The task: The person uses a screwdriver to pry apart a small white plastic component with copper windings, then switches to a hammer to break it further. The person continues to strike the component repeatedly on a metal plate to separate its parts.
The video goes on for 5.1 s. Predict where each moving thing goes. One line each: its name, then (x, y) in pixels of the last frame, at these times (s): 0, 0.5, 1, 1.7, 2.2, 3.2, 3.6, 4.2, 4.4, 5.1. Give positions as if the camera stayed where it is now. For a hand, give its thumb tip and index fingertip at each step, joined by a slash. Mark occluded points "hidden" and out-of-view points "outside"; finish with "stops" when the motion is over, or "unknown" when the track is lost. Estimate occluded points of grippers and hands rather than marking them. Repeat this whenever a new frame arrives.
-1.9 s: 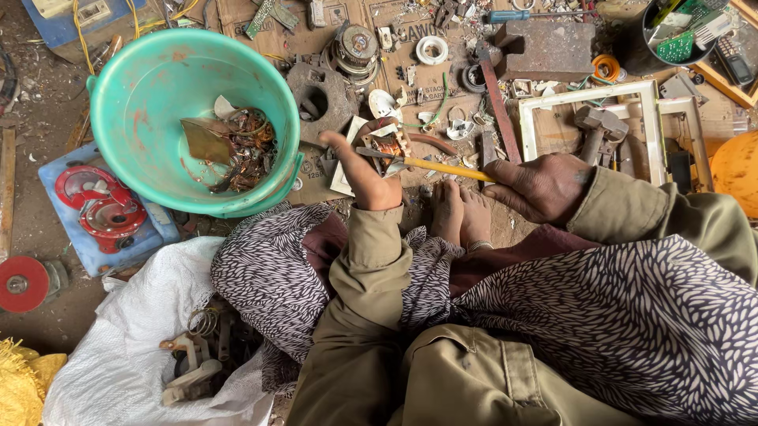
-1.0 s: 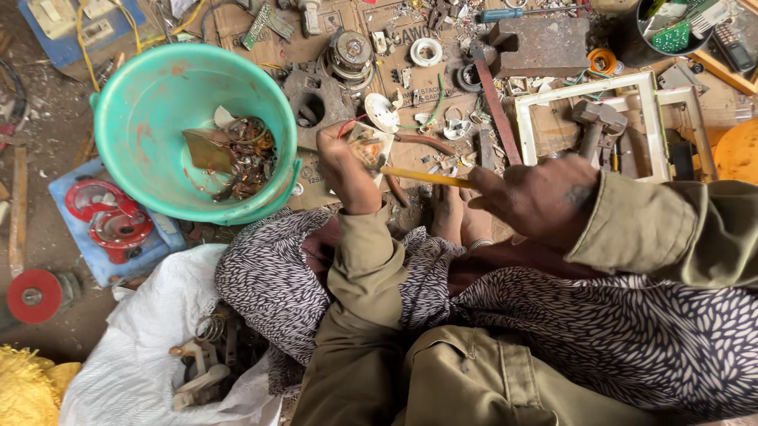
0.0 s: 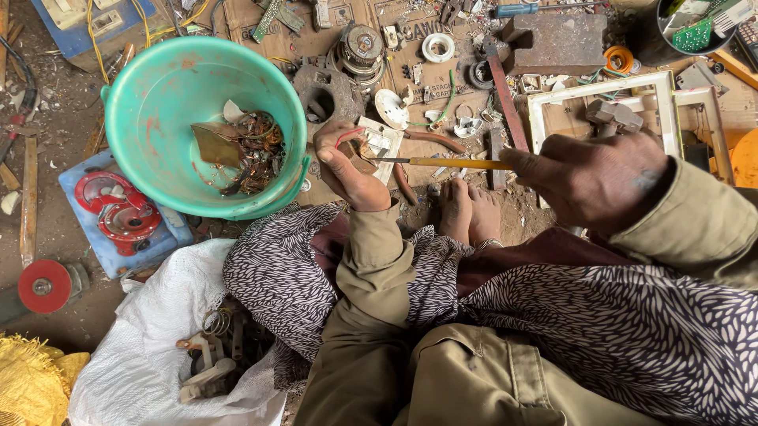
yellow screwdriver with blue handle: (471, 163) (468, 159) (457, 158) (463, 158) (441, 168) (422, 161) (463, 127) (479, 165) (482, 164) (467, 166)
small white component with copper windings: (359, 146) (358, 145) (350, 148) (343, 152) (349, 139) (367, 120) (372, 120) (377, 134) (376, 139) (377, 143)
left hand: (323, 154)/(353, 133) (319, 156)/(319, 131) (324, 149)/(309, 129) (304, 147)/(322, 140) (320, 132)/(334, 124) (365, 102)/(369, 96) (343, 109)/(351, 95) (346, 116)/(376, 96) (346, 116)/(382, 98) (339, 136)/(366, 108)
right hand: (536, 186)/(499, 153) (531, 179)/(505, 151) (520, 185)/(484, 145) (519, 159)/(510, 124) (475, 196)/(480, 182) (456, 174)/(460, 191) (505, 180)/(492, 164) (525, 192)/(513, 180) (534, 194)/(524, 168) (514, 199)/(506, 171)

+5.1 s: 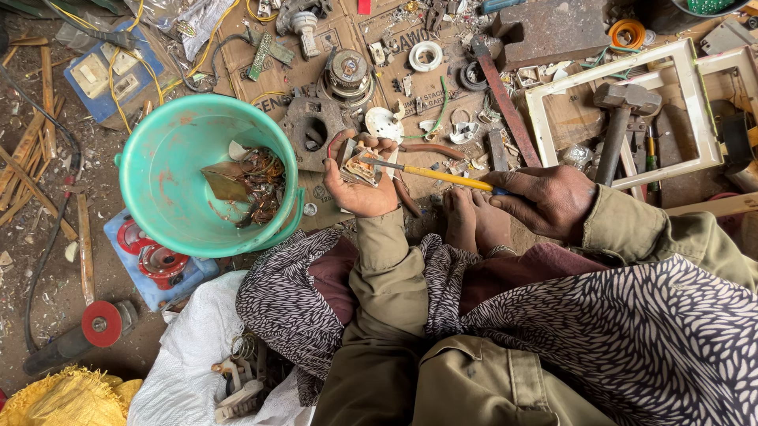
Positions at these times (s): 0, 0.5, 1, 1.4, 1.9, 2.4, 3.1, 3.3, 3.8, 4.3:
yellow screwdriver with blue handle: (450, 178) (465, 169) (471, 166) (476, 164) (472, 163) (482, 163) (452, 170) (475, 170) (472, 189) (473, 182)
small white component with copper windings: (362, 164) (373, 158) (360, 161) (350, 163) (378, 180) (400, 185) (371, 162) (366, 167) (371, 176) (363, 174)
left hand: (324, 164)/(347, 133) (350, 152)/(364, 133) (421, 161)/(424, 144) (317, 153)/(339, 138) (340, 150)/(380, 147) (373, 148)/(409, 159) (331, 149)/(362, 137) (332, 149)/(362, 141) (332, 146)/(371, 147) (319, 166)/(354, 150)
right hand: (501, 206)/(491, 177) (516, 197)/(498, 172) (515, 186)/(503, 163) (548, 180)/(551, 152) (535, 184)/(525, 150) (535, 178)/(526, 147) (510, 201)/(487, 161) (530, 188)/(524, 159) (540, 207)/(518, 170) (519, 196)/(510, 189)

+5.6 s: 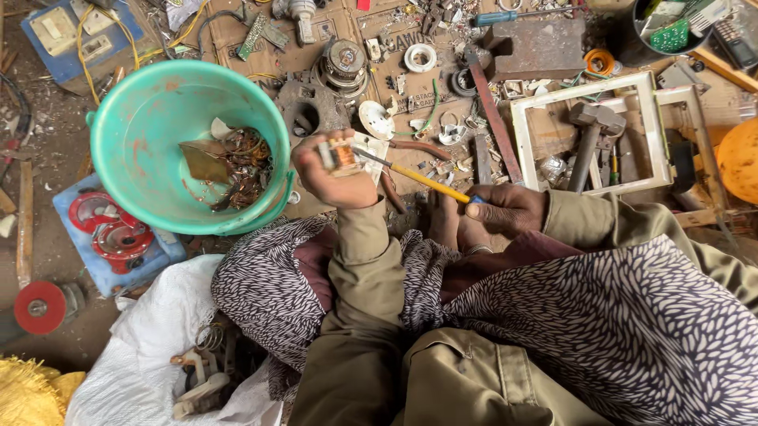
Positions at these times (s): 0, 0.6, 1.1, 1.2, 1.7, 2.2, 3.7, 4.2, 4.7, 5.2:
yellow screwdriver with blue handle: (436, 186) (446, 191) (446, 190) (446, 191) (436, 191) (421, 168) (454, 199) (470, 161) (453, 105) (487, 138)
small white component with copper windings: (340, 155) (340, 151) (346, 151) (347, 150) (345, 150) (377, 147) (371, 159) (393, 148) (445, 157) (396, 155)
left hand: (303, 157)/(320, 142) (310, 152)/(309, 141) (315, 152)/(315, 143) (314, 152)/(317, 143) (315, 150)/(318, 134) (359, 137)/(370, 131) (331, 138)/(361, 138) (356, 136)/(383, 131) (424, 156)/(433, 131) (372, 132)/(393, 124)
right hand: (484, 233)/(466, 222) (493, 257)/(479, 233) (509, 263)/(478, 256) (499, 259)/(475, 247) (468, 216)/(466, 220) (454, 199)/(456, 171) (487, 220)/(482, 218) (488, 202)/(492, 206) (452, 189)/(463, 157) (511, 175)/(518, 142)

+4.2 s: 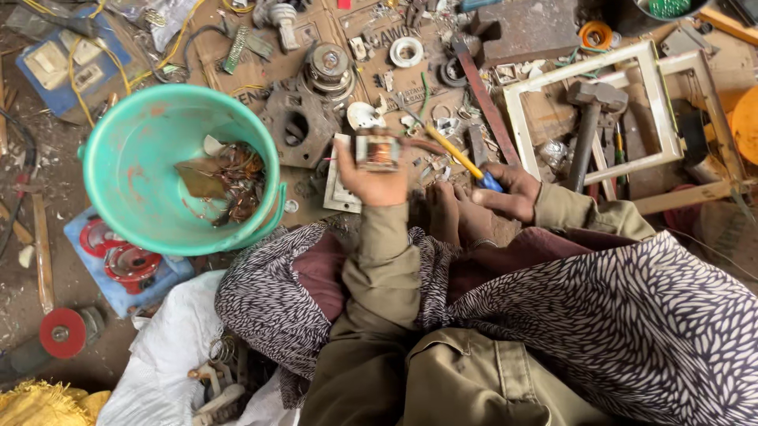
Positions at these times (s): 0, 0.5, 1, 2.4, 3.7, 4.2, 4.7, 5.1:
yellow screwdriver with blue handle: (456, 154) (426, 102) (462, 132) (449, 160) (460, 176) (438, 183) (417, 188) (444, 172)
small white component with copper windings: (377, 150) (429, 153) (382, 157) (379, 151) (369, 164) (356, 157) stops
left hand: (339, 142)/(365, 134) (403, 156)/(410, 130) (353, 137)/(374, 126) (355, 149)/(358, 137) (309, 143)/(365, 137) (317, 149)/(336, 148) (303, 148)/(328, 143) (303, 147)/(331, 133)
right hand: (479, 194)/(484, 196) (440, 185)/(448, 151) (494, 166)/(498, 131) (492, 187)/(482, 158) (504, 196)/(481, 175) (471, 214)/(456, 193) (460, 217)/(449, 198) (491, 196)/(475, 165)

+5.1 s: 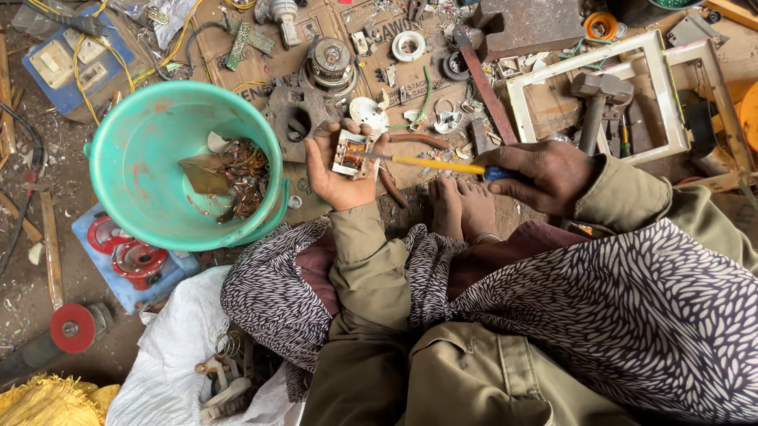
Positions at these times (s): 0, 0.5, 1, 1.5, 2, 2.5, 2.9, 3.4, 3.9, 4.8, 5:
yellow screwdriver with blue handle: (448, 166) (489, 168) stops
small white component with copper windings: (354, 154) (377, 109) (444, 21) (483, 8) stops
metal hammer: (595, 109) (595, 109) (595, 109) (595, 109) (595, 109) (595, 109) (595, 109) (595, 109) (595, 109) (585, 10) (623, 3)
short grey metal bar: (481, 138) (481, 138) (481, 138) (481, 138) (469, 142) (487, 102) (503, 64) outside outside outside outside
left hand: (306, 144)/(333, 129) (403, 117)/(374, 92) (472, 25)/outside (490, 23)/outside (481, 120)/(453, 110) (475, 138)/(483, 136) (489, 82)/(497, 54) outside (512, 5)/outside (515, 18)/outside (511, 17)/outside
right hand: (494, 190)/(478, 159) (509, 195)/(510, 179) (552, 171)/(580, 152) (552, 164)/(584, 141) (548, 166)/(580, 139) (550, 167)/(584, 138) (554, 174)/(583, 142) (554, 173)/(583, 143) (555, 162)/(580, 141) (592, 90)/(620, 52) (628, 100)/(638, 80)

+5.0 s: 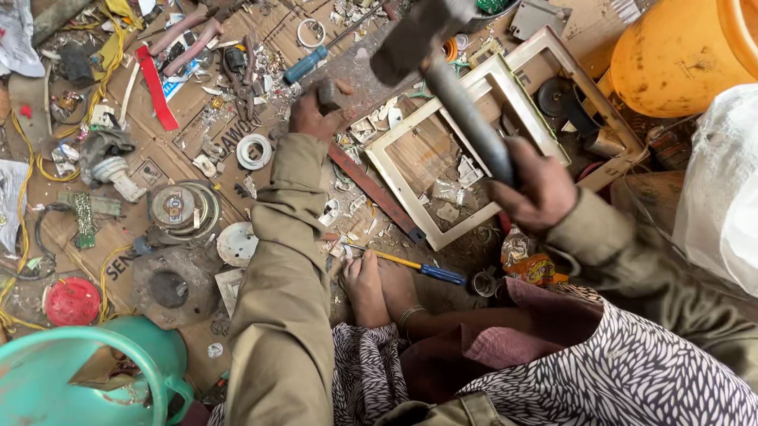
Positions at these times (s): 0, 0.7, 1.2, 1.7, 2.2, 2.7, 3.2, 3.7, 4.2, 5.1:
metal hammer: (448, 85) (458, 159) (466, 169) (465, 169) (467, 169) (465, 167) stops
short grey metal bar: (328, 95) (306, 108) (299, 103) (294, 81) (272, 79) (292, 87) (308, 101) (309, 110) (295, 116) (339, 131)
left hand: (353, 110)/(345, 92) (312, 105)/(311, 91) (325, 102)/(309, 101) (313, 90)/(313, 68) (301, 82)/(288, 69) (299, 99)/(295, 72) (326, 103)/(306, 84) (329, 116)/(304, 86) (319, 112)/(310, 104) (336, 128)/(345, 111)
right hand: (496, 189)/(499, 159) (482, 228)/(488, 204) (481, 233)/(488, 214) (479, 232)/(486, 215) (479, 232)/(487, 206) (477, 234)/(486, 208) (478, 231)/(486, 205) (475, 230)/(493, 191) (477, 229)/(483, 214) (474, 229)/(480, 206)

